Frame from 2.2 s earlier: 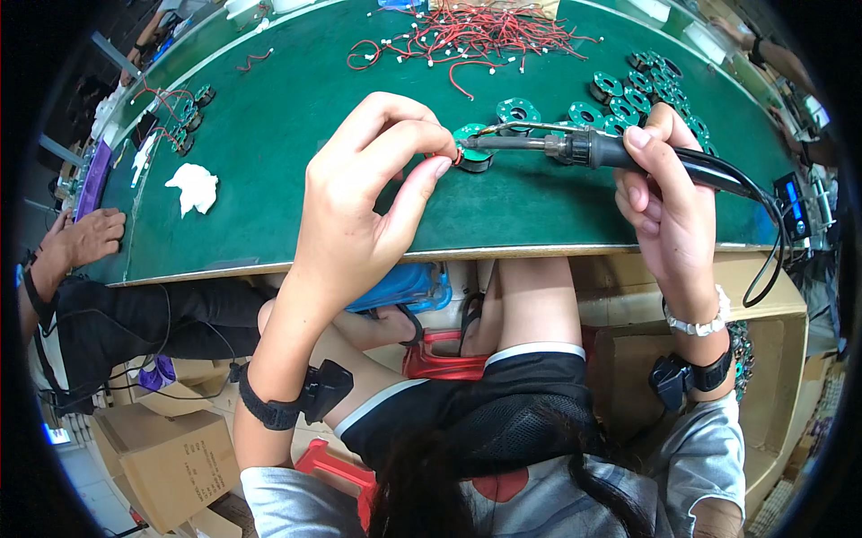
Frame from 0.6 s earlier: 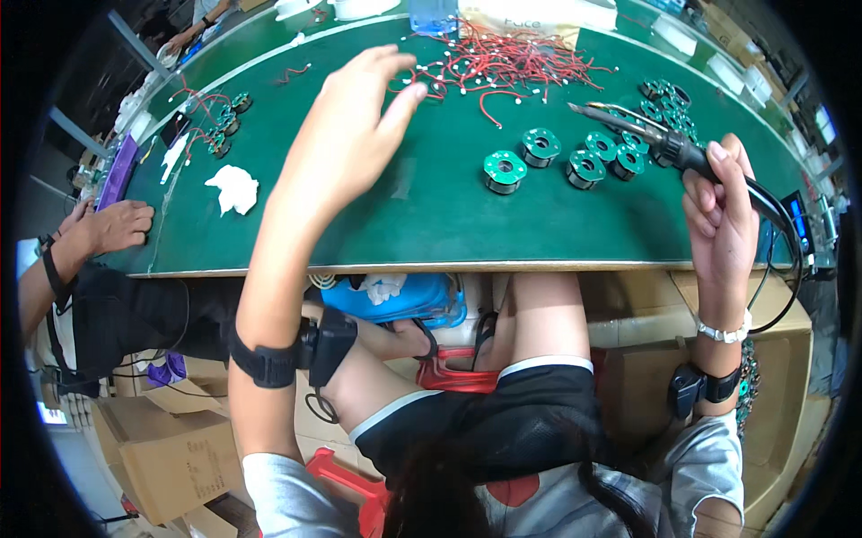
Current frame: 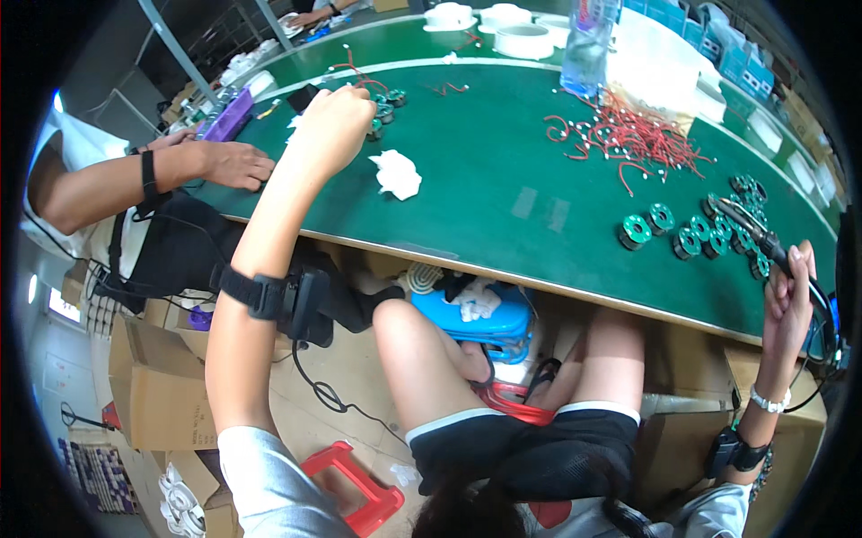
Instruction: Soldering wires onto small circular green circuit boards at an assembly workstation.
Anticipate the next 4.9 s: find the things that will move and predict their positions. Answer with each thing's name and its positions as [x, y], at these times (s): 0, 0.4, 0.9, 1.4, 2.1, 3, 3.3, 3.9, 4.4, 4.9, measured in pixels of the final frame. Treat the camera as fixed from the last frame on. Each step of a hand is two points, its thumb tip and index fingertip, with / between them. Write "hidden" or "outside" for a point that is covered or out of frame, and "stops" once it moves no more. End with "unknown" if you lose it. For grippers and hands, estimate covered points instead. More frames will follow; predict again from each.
black soldering iron: [770, 247] [769, 245] [770, 249] [770, 259] [779, 264] [810, 268] [809, 270] [811, 270] [782, 256] [753, 241]
bunch of round green boards with red wires: [381, 110] [381, 110] [381, 110] [363, 98] [628, 247] [685, 202] [682, 251] [707, 229] [666, 221] [653, 217]
round green circuit board: hidden hidden hidden hidden hidden hidden hidden hidden [693, 245] [672, 243]
left hand: [359, 124]/[365, 118] [348, 110]/[352, 97] [359, 98]/[372, 78] [338, 95]/[337, 98] [616, 213]/[601, 211] [686, 172]/[674, 165] [683, 226]/[680, 236] [714, 206]/[710, 217] [663, 212]/[654, 193] [670, 181]/[660, 178]
right hand: [795, 247]/[795, 270] [792, 244]/[792, 268] [790, 244]/[790, 264] [788, 251]/[787, 273] [800, 263]/[799, 286] [829, 276]/[823, 301] [826, 278]/[820, 304] [829, 280]/[824, 305] [802, 257]/[799, 284] [770, 236]/[772, 260]

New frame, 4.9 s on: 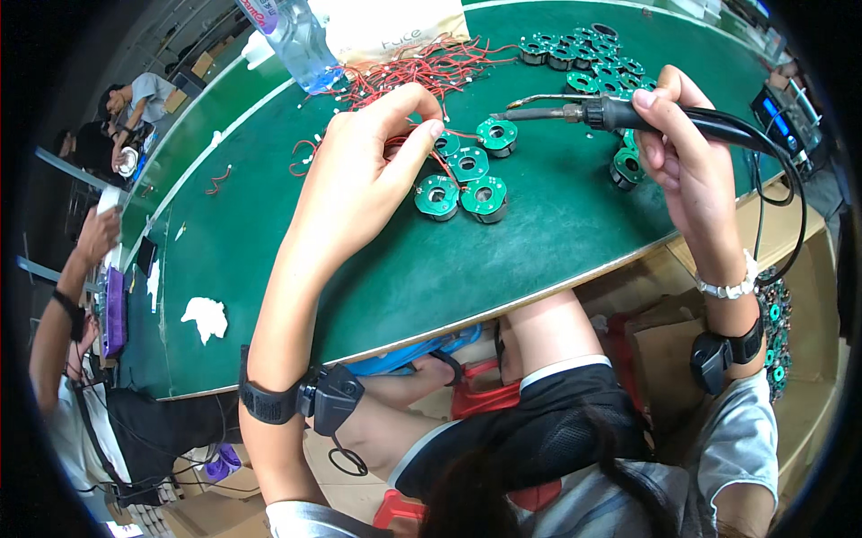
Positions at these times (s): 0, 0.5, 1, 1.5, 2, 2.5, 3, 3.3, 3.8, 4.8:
black soldering iron: [617, 114] [609, 121] [599, 125] [601, 126] [599, 128] [599, 123] [628, 105] [606, 125] [595, 125] [629, 110]
right hand: [641, 92]/[664, 124] [630, 100]/[655, 128] [624, 103]/[646, 129] [623, 103]/[647, 131] [621, 104]/[645, 132] [623, 100]/[643, 128] [659, 88]/[678, 118] [630, 100]/[654, 131] [621, 99]/[643, 125] [661, 91]/[681, 119]

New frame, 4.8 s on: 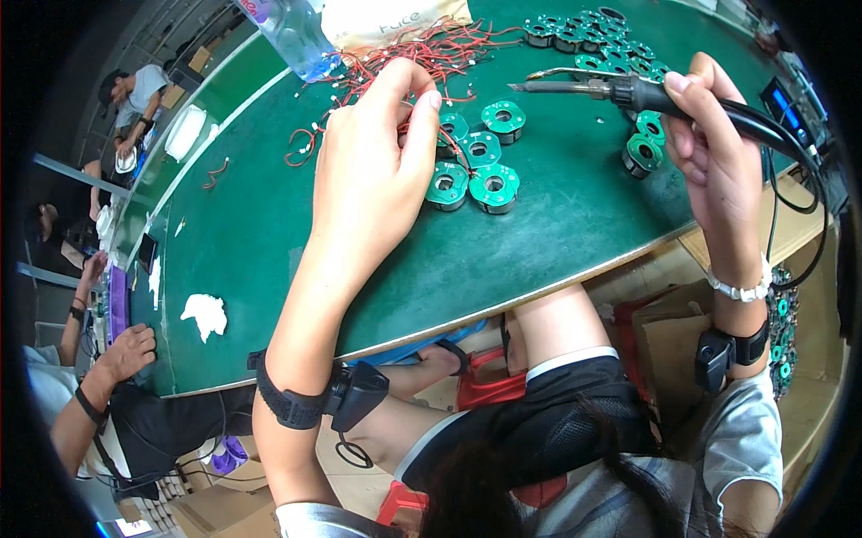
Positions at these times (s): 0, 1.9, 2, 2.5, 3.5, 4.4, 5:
black soldering iron: [641, 94] [735, 150] [738, 149] [776, 143] [675, 141] [664, 141] [662, 140]
bunch of round green boards with red wires: [469, 164] [452, 173] [458, 171] [577, 104] [523, 140] stops
round green circuit board: [493, 187] [484, 186] [487, 185] [605, 121] [554, 147] stops
left hand: [434, 102]/[424, 103] [412, 127]/[392, 155] [421, 118]/[401, 148] [557, 50]/[527, 75] [505, 124]/[496, 119] [509, 117]/[494, 119] [510, 118]/[484, 120]
right hand: [674, 76]/[695, 105] [774, 133]/[777, 174] [776, 133]/[779, 175] [808, 142]/[810, 185] [709, 118]/[722, 140] [697, 115]/[711, 141] [694, 116]/[709, 139]

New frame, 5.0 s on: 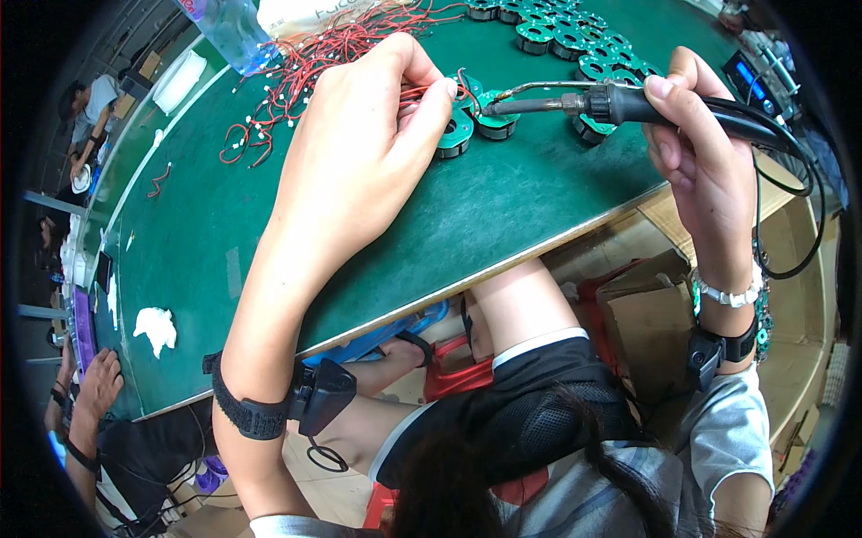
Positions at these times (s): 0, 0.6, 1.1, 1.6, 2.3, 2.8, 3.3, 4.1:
black soldering iron: [620, 104] [620, 104] [621, 106] [622, 107] [643, 93] [619, 107] [611, 115] [658, 91]
bunch of round green boards with red wires: [462, 116] [462, 118] [462, 118] [463, 118] [461, 118] [460, 121] [441, 124] [412, 128]
right hand: [655, 77]/[673, 101] [653, 77]/[672, 106] [659, 75]/[679, 109] [658, 81]/[674, 107] [677, 71]/[696, 108] [655, 83]/[674, 109] [652, 87]/[669, 113] [699, 73]/[717, 113]

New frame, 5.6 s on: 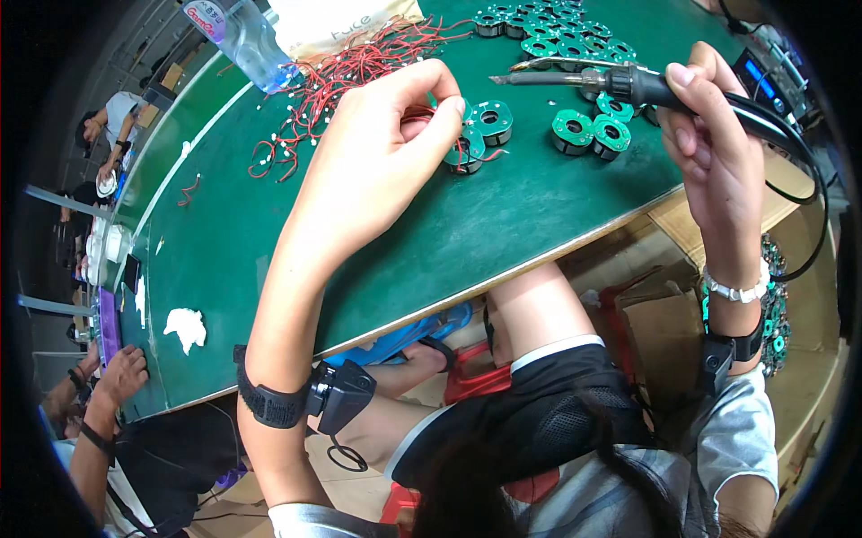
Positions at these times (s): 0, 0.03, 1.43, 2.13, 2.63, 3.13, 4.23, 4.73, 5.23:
black soldering iron: [638, 86] [635, 85] [613, 108] [602, 112] [598, 111] [604, 107] [598, 114] [611, 110] [682, 113]
bunch of round green boards with red wires: [471, 137] [472, 138] [463, 144] [468, 143] [466, 143] [466, 142] [469, 145] [467, 144] [449, 141]
left hand: [457, 105]/[445, 119] [458, 105]/[445, 119] [445, 120]/[436, 119] [453, 118]/[442, 119] [453, 115]/[439, 119] [453, 116]/[439, 120] [456, 112]/[440, 117] [452, 114]/[439, 115] [421, 116]/[403, 118]
right hand: [680, 64]/[702, 103] [676, 64]/[698, 101] [648, 81]/[665, 105] [636, 83]/[653, 108] [630, 82]/[650, 108] [638, 79]/[658, 108] [631, 83]/[653, 114] [646, 82]/[665, 108] [723, 93]/[736, 118]

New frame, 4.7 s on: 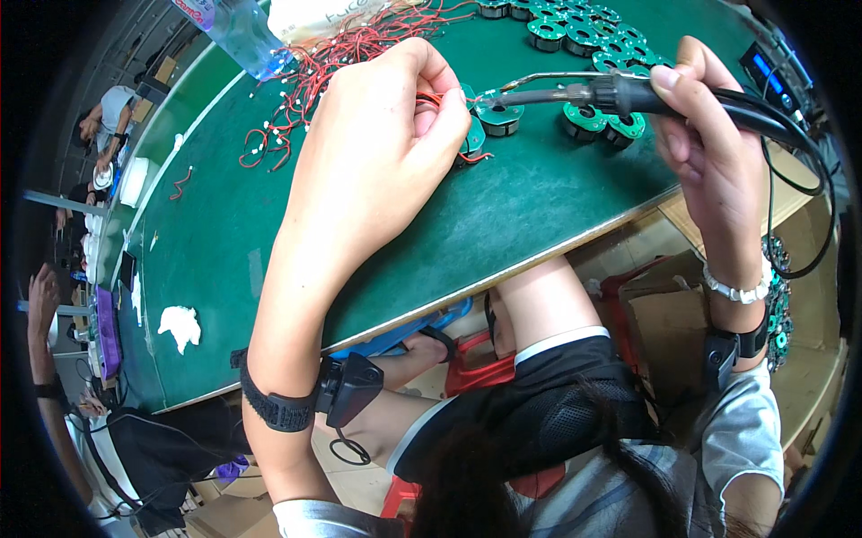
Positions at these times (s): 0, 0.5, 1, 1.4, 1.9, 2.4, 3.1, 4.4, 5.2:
black soldering iron: [625, 94] [698, 102] [693, 99] [724, 86] [758, 88] [741, 88] [734, 87] hidden [597, 95]
bunch of round green boards with red wires: [470, 128] [450, 126] [387, 153] [475, 114] [467, 83] [331, 111] [316, 97] [459, 128] [458, 127]
left hand: [453, 96]/[438, 98] [420, 98]/[400, 101] [360, 106]/[330, 135] [438, 47]/[423, 79] [450, 23]/[429, 60] [279, 29]/[271, 50] [301, 65]/[282, 98] [423, 88]/[407, 88] [431, 84]/[412, 81]
right hand: [663, 66]/[682, 95] [742, 84]/[754, 110] [735, 87]/[736, 101] [764, 81]/[775, 116] [794, 96]/[800, 130] [771, 87]/[786, 123] [766, 87]/[781, 121] unknown

